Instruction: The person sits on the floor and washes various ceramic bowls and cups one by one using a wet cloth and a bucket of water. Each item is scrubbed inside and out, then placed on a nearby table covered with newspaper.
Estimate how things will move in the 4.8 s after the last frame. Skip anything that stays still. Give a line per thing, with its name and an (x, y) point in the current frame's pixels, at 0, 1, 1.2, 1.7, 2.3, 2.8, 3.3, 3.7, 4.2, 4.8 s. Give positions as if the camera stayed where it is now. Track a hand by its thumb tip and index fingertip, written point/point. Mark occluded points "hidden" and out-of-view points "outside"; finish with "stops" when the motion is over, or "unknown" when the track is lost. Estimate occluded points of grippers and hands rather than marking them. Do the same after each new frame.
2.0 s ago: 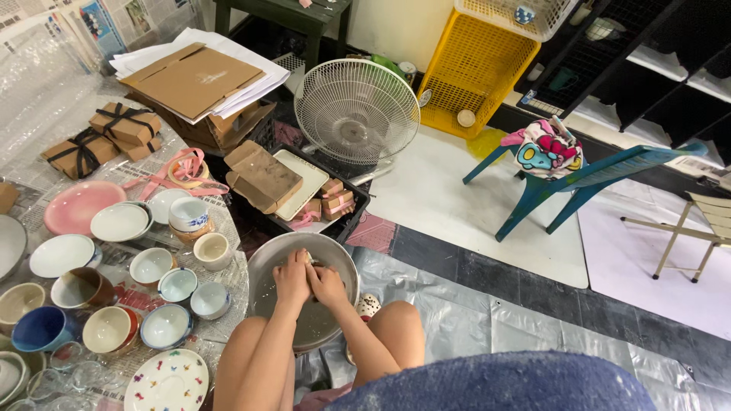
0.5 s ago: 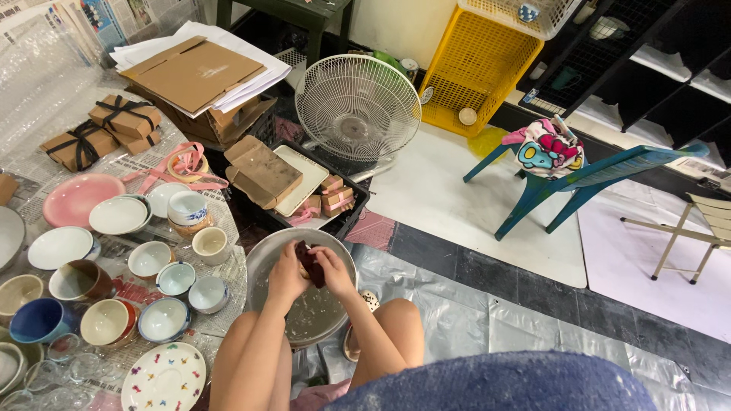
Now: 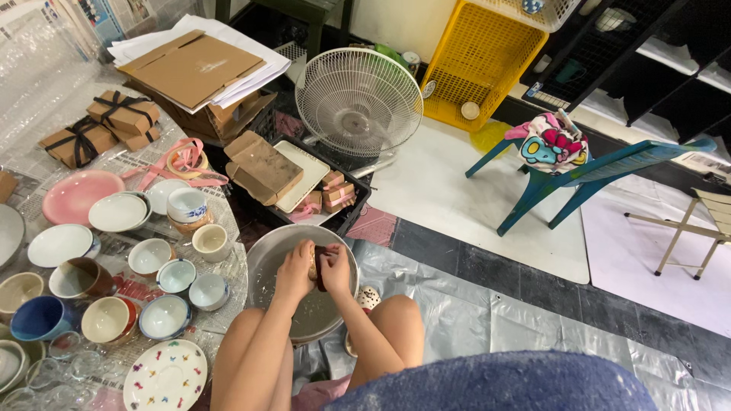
tan cup with white interior: (311, 265) (306, 265) (306, 261) (303, 258) (308, 251) (303, 245) (299, 244) (286, 242) (295, 248) (314, 256)
dark maroon cloth: (321, 267) (321, 268) (321, 265) (319, 268) (313, 282) (332, 263) (333, 272) (325, 273) (332, 265) (335, 275)
left hand: (313, 280)/(310, 246) (315, 284)/(314, 244) (319, 279)/(310, 240) (315, 257)/(307, 244) (323, 264)/(302, 232) (320, 258)/(289, 234) (287, 233)/(298, 235) (262, 234)/(294, 232) (301, 243)/(291, 229) (325, 270)/(306, 237)
right hand: (322, 256)/(328, 248) (316, 261)/(318, 248) (316, 253)/(315, 244) (321, 252)/(323, 256) (324, 239)/(314, 242) (335, 239)/(340, 246) (333, 248)/(326, 251) (328, 247)/(326, 249) (326, 253)/(336, 254) (333, 250)/(334, 250)

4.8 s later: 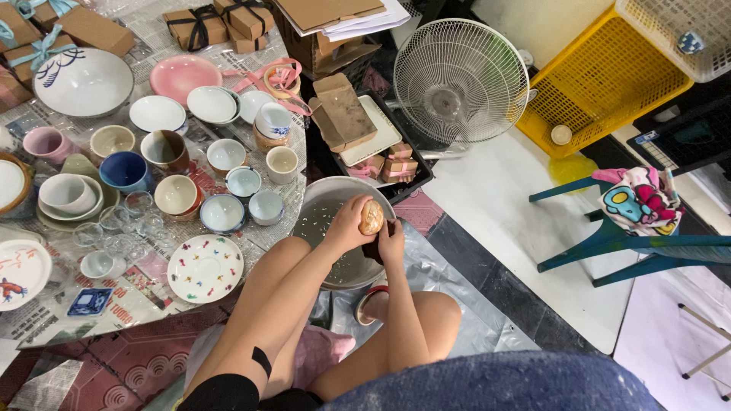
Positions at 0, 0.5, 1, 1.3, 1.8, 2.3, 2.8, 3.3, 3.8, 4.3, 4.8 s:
tan cup with white interior: (370, 217) (365, 213) (251, 197) (210, 222) (225, 205) (244, 174) stops
dark maroon cloth: (377, 242) (389, 229) (384, 231) (380, 228) (367, 232) (366, 232) (362, 232) (361, 232) (362, 239) (374, 244) (384, 237)
blue patterned small bowl: (223, 213) (223, 213) (223, 213) (223, 213) (223, 213) (223, 213) (223, 213) (226, 209) (279, 194) (367, 224) (351, 215)
left hand: (374, 235)/(369, 196) (378, 229)/(359, 195) (272, 210)/(233, 182) (241, 227)/(194, 207) (251, 211)/(205, 189) (266, 184)/(229, 157) (229, 222)/(217, 204) (235, 231)/(231, 225) (287, 224)/(282, 213) (368, 227)/(372, 216) (351, 214)/(347, 203)
right hand: (384, 218)/(384, 219) (384, 217)/(392, 218) (377, 223)/(389, 217) (371, 219)/(383, 215) (358, 229)/(367, 220) (357, 230)/(367, 221) (354, 229)/(363, 220) (352, 230)/(361, 219) (350, 227)/(363, 212) (363, 235)/(378, 225) (376, 225)/(409, 210)

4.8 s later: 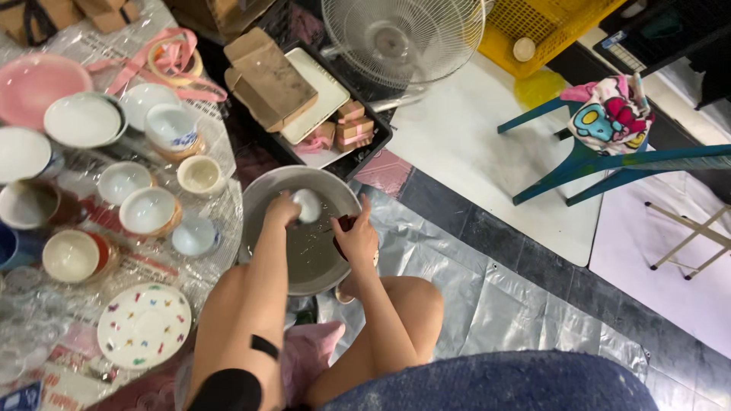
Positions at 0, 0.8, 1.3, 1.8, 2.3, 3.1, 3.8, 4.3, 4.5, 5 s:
dark maroon cloth: (344, 232) (352, 217) (340, 225) (331, 217) (315, 214) (323, 217) (337, 209) (313, 218) (327, 215) (323, 216)
blue patterned small bowl: (304, 207) (321, 238) (308, 212) (298, 222) (292, 214) (305, 223) (321, 214) (314, 212) (312, 211) (314, 217)
left hand: (305, 204)/(298, 189) (316, 228)/(317, 219) (299, 195)/(288, 183) (293, 204)/(279, 205) (298, 205)/(292, 189) (308, 220)/(301, 201) (309, 224)/(305, 190) (300, 217)/(304, 190) (304, 217)/(289, 187) (303, 206)/(303, 199)
right hand: (333, 220)/(367, 195) (340, 210)/(366, 195) (346, 211)/(358, 211) (348, 208)/(348, 204) (307, 229)/(332, 198) (311, 221)/(323, 203) (325, 205)/(333, 194) (317, 236)/(321, 201) (324, 220)/(334, 194) (326, 227)/(329, 197)

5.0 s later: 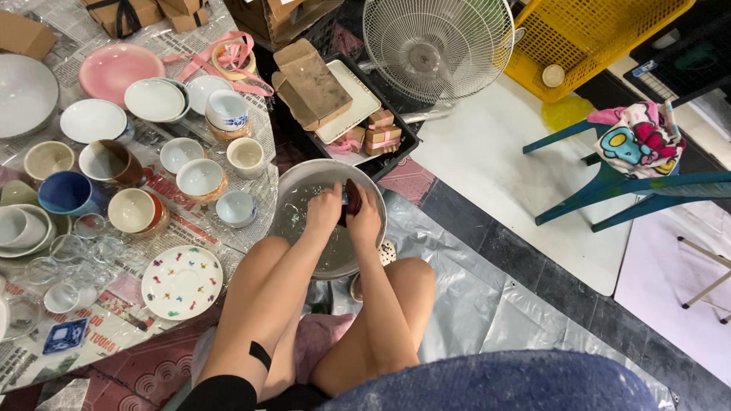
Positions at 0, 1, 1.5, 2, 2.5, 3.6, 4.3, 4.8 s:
dark maroon cloth: (352, 201) (368, 201) (362, 204) (355, 211) (353, 210) (347, 218) (371, 196) (371, 199)
blue patterned small bowl: (344, 201) (329, 183) (205, 244) (193, 220) (192, 217) (189, 223) stops
white saucer with colorful motifs: (182, 282) (182, 282) (182, 282) (182, 282) (182, 282) (172, 289) (316, 201) (326, 214)
left hand: (334, 194)/(334, 188) (318, 176)/(316, 170) (199, 249)/(209, 250) (191, 225)/(197, 239) (189, 220)/(188, 231) (157, 289)/(145, 287) (310, 193)/(308, 178) (323, 221)/(316, 200)
right hand: (353, 211)/(358, 184) (367, 193)/(377, 189) (359, 198)/(370, 194) (349, 204)/(360, 198) (347, 205)/(359, 199) (338, 216)/(350, 204) (369, 192)/(378, 191) (366, 196)/(379, 194)

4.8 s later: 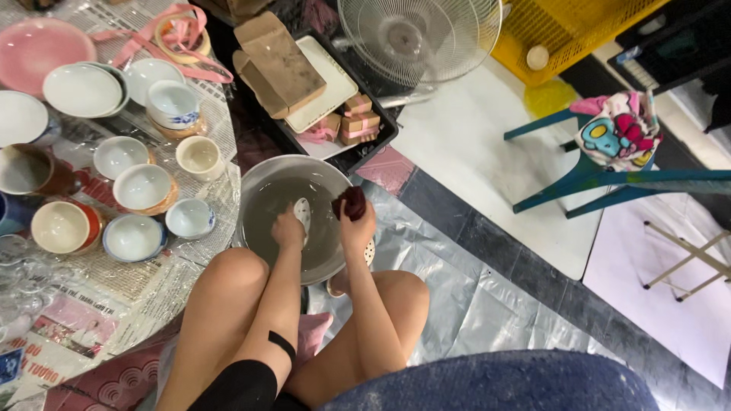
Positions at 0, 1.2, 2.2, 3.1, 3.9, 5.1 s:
dark maroon cloth: (349, 204) (341, 205) (357, 202) (317, 219) (320, 222) (323, 214)
white saucer with colorful motifs: (300, 220) (294, 226) (300, 197) (310, 221) (313, 240) (316, 212)
left hand: (298, 225)/(290, 202) (286, 236)/(270, 228) (283, 205)/(279, 183) (304, 221)/(307, 199) (310, 229)/(317, 203) (302, 217)/(300, 190)
right hand: (344, 201)/(357, 198) (338, 199)/(349, 193) (378, 202)/(373, 193) (308, 216)/(331, 188) (318, 216)/(326, 194) (330, 209)/(339, 191)

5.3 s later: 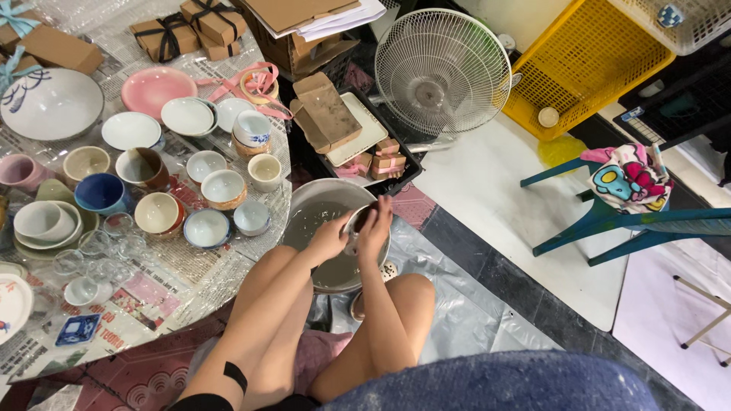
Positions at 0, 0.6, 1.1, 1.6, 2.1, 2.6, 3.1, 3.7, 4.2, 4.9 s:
dark maroon cloth: (365, 218) (364, 216) (351, 218) (359, 239) (355, 244) (380, 214) (349, 225) (352, 233) (328, 238) (357, 228)
white saucer with colorful motifs: (358, 225) (356, 219) (343, 202) (334, 202) (348, 220) (347, 224) (331, 222) (327, 205) (320, 198) (346, 210)
left hand: (345, 234)/(352, 211) (344, 233)/(350, 208) (328, 214)/(328, 192) (310, 191)/(309, 186) (345, 249)/(354, 219) (348, 227)/(349, 231) (332, 216)/(337, 221) (322, 206)/(325, 206) (326, 200)/(322, 211) (349, 224)/(343, 223)
right hand: (375, 209)/(382, 195) (374, 210)/(382, 199) (365, 209)/(360, 202) (391, 215)/(369, 207) (368, 210)/(363, 207) (396, 205)/(391, 192) (357, 209)/(352, 206) (367, 207)/(369, 212) (325, 231)/(330, 222) (371, 202)/(369, 202)

